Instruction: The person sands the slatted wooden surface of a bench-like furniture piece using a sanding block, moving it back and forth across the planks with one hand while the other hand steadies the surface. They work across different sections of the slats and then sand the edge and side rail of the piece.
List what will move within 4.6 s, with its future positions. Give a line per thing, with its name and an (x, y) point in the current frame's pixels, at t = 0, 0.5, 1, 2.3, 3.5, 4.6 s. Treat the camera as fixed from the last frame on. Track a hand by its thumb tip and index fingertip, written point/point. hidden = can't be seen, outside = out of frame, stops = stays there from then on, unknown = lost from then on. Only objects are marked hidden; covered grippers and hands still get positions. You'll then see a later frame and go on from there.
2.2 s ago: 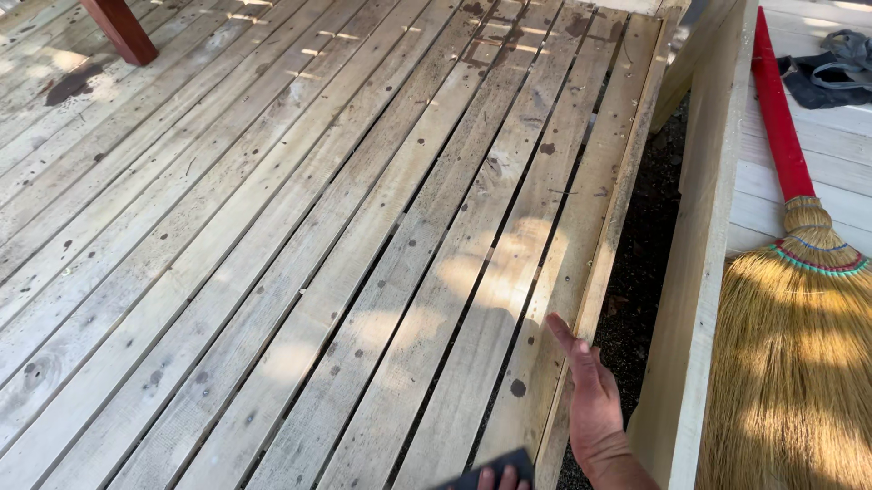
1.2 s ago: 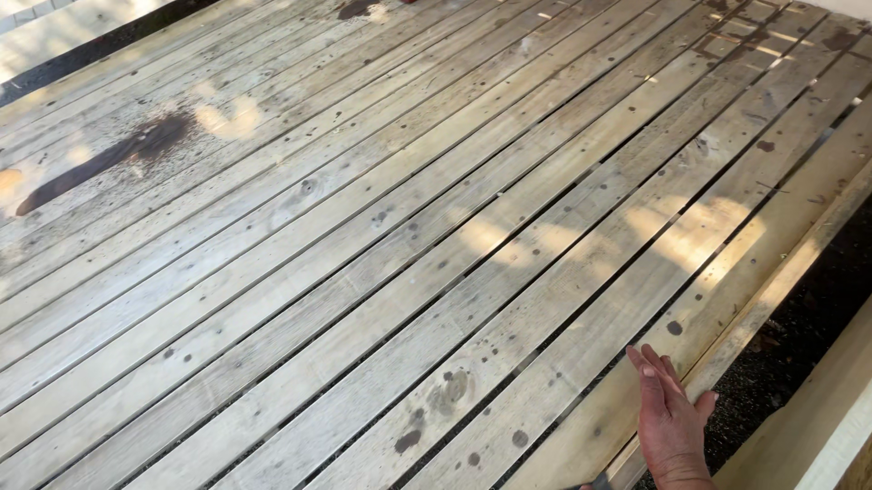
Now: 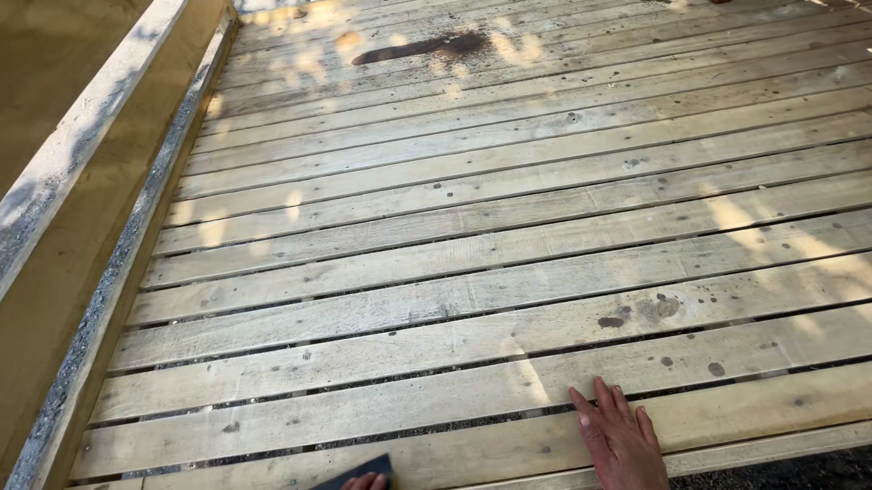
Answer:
dark gray sandpaper sheet: (354, 478) (404, 489) outside outside outside outside
left hand: (418, 467)/(413, 434) (459, 489)/(453, 456) outside/(366, 482) outside/(271, 485) outside/(248, 484) outside
right hand: (580, 416)/(575, 387) (552, 415)/(553, 388) (427, 424)/(444, 400) (457, 418)/(487, 391) (435, 420)/(464, 387) outside

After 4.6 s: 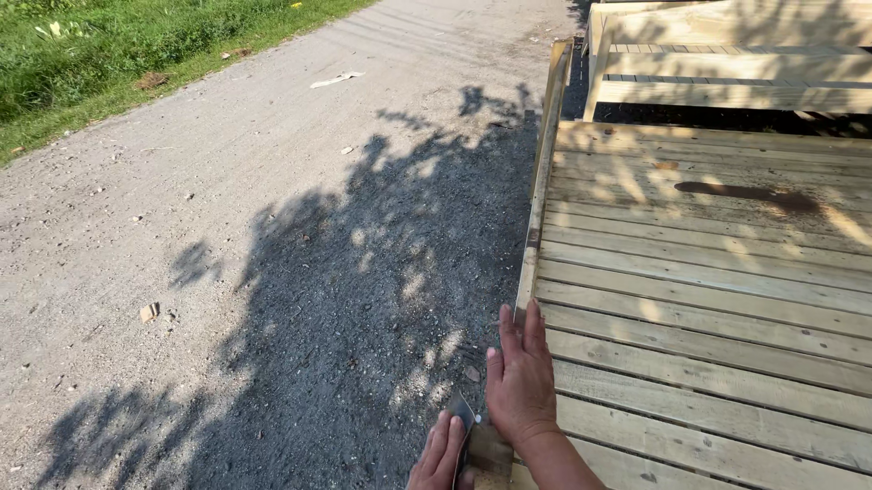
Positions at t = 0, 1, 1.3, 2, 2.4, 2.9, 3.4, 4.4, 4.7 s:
dark gray sandpaper sheet: (458, 423) (482, 415) (475, 438) (457, 430) (457, 426) (463, 419) (462, 438) (489, 481) (448, 438)
left hand: (474, 414)/(460, 391) (502, 398)/(492, 393) (499, 404)/(488, 391) (495, 432)/(486, 391) (513, 445)/(487, 398) (513, 434)/(491, 388) (507, 430)/(483, 384) (533, 473)/(513, 416) (503, 450)/(476, 395)
right hand: (493, 349)/(508, 305) (517, 366)/(539, 317) (516, 369)/(537, 317) (510, 357)/(529, 320) (524, 337)/(523, 316) (515, 337)/(524, 311) (506, 349)/(527, 308) (507, 352)/(522, 318) (508, 353)/(524, 315)

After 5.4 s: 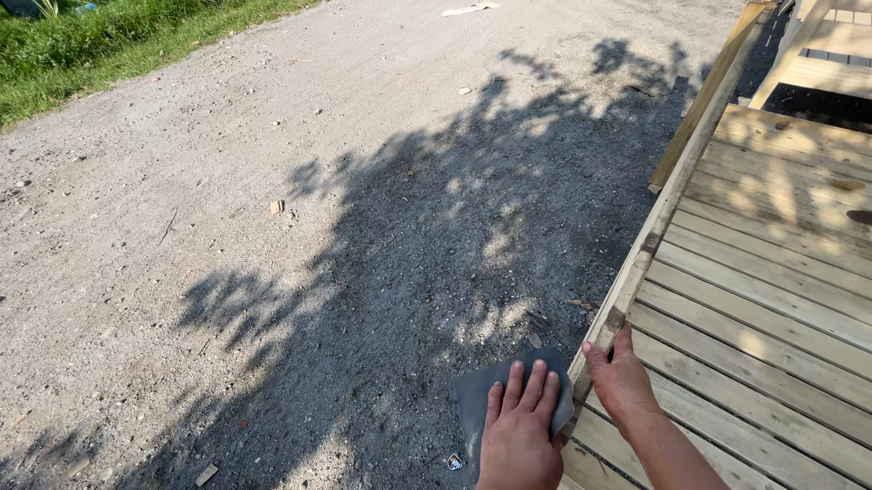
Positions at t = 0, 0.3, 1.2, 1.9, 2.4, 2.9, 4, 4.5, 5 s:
dark gray sandpaper sheet: (512, 403) (521, 412) (540, 448) (518, 385) (503, 379) (532, 406) (523, 402) (529, 432) (516, 419)
left hand: (559, 433)/(552, 377) (572, 442)/(566, 384) (578, 451)/(570, 402) (571, 411)/(518, 378) (557, 404)/(501, 378) (574, 409)/(518, 376) (563, 431)/(563, 375) (570, 445)/(576, 392) (566, 453)/(561, 392)

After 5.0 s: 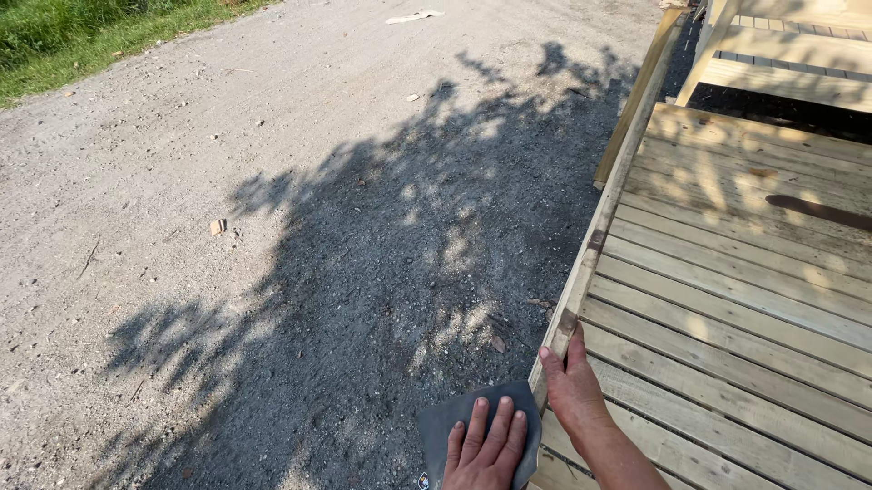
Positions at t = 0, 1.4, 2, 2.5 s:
dark gray sandpaper sheet: (478, 433) (515, 392) (474, 416) (482, 429)
left hand: (531, 463)/(522, 399) (508, 416)/(515, 381) (482, 415)/(492, 405) (484, 432)/(497, 399)
right hand: (543, 348)/(575, 316) (564, 380)/(591, 357) (559, 377)/(583, 355) (559, 378)/(582, 357)

